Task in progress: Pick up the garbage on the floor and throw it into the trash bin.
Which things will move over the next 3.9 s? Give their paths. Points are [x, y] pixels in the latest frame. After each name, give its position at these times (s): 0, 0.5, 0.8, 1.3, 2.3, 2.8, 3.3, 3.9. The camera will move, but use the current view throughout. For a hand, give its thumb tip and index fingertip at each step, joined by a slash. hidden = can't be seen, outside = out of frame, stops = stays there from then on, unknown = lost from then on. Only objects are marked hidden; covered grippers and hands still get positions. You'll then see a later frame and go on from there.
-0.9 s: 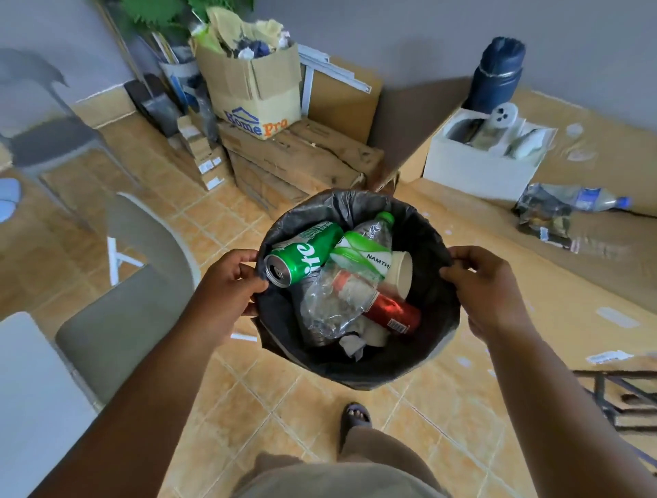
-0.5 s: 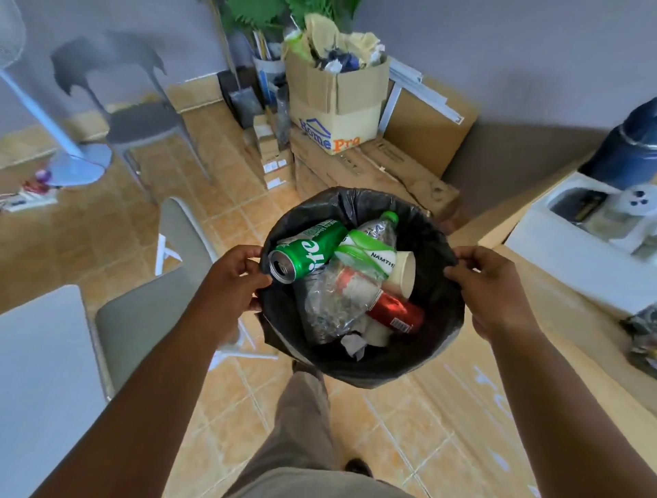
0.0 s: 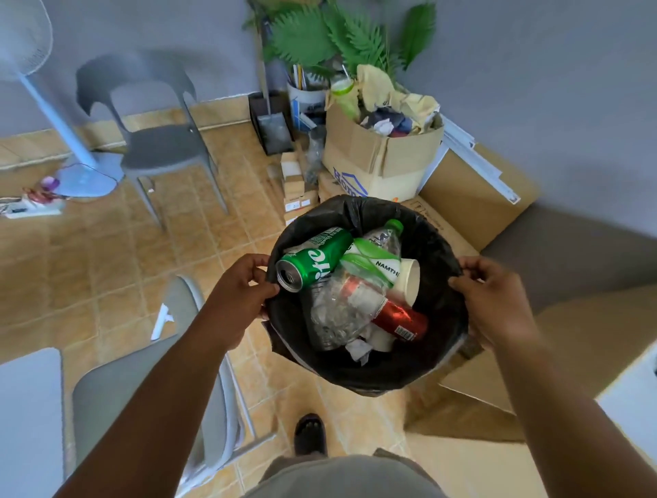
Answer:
trash bin with black liner, holding cans and bottles: [368, 294] [301, 186] [267, 139] [177, 125] outside outside [47, 308] [63, 323]
left hand: [273, 288]/[279, 265] [229, 199]/[230, 178] [204, 167]/[201, 148] [124, 157]/[116, 141] outside outside [62, 336]/[44, 341] [78, 345]/[63, 349]
right hand: [447, 279]/[447, 266] [356, 168]/[351, 156] [306, 114]/[299, 101] [211, 98]/[201, 89] outside outside [49, 282]/[39, 283] [67, 295]/[56, 301]

